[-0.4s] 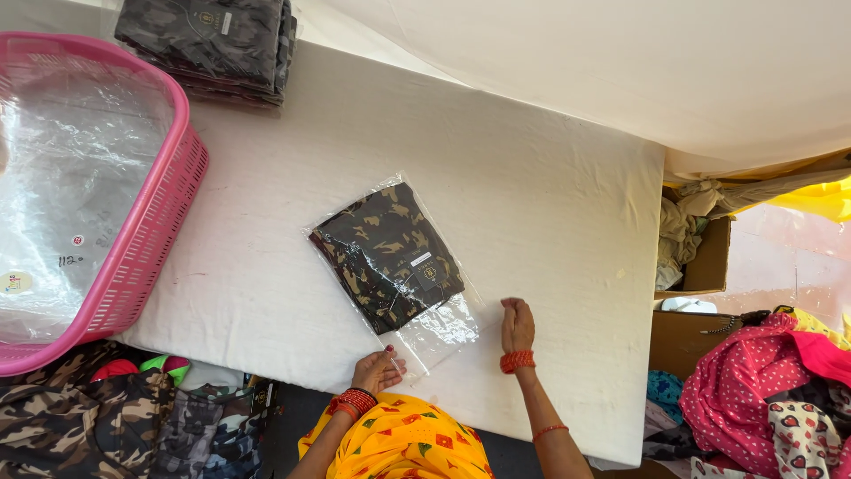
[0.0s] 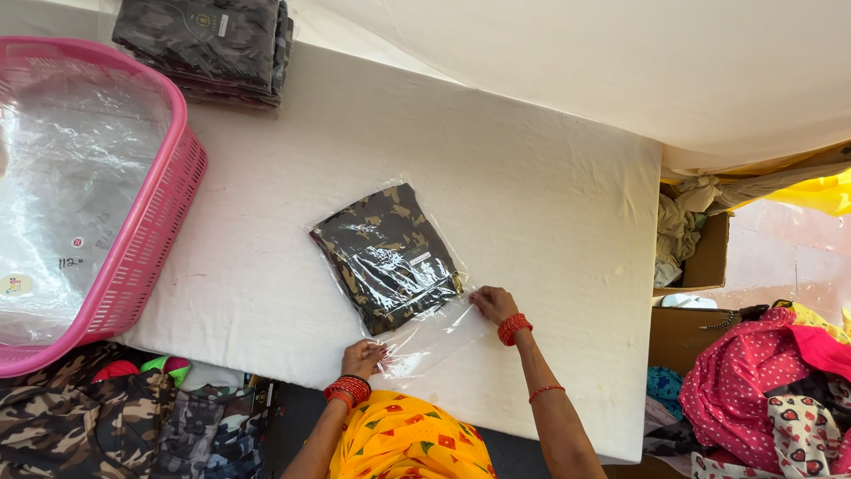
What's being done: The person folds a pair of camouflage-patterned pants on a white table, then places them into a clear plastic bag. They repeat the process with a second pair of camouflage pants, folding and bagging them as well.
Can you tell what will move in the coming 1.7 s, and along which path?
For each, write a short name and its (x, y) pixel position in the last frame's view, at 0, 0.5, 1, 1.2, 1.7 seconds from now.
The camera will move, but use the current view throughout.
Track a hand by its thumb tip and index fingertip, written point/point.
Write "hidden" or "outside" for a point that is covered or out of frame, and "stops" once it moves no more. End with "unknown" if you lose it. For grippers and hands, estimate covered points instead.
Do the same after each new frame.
camouflage pants in clear plastic bag: (388, 261) (398, 267) (400, 266) (399, 263) (397, 279)
left hand: (382, 349)/(385, 345) (363, 343)/(355, 346) (353, 344)/(348, 340) (349, 339)/(341, 336) (337, 341)/(331, 337)
right hand: (471, 297)/(471, 303) (464, 333)/(459, 327) (467, 330)/(462, 332) (472, 327)/(466, 327) (452, 359)/(446, 355)

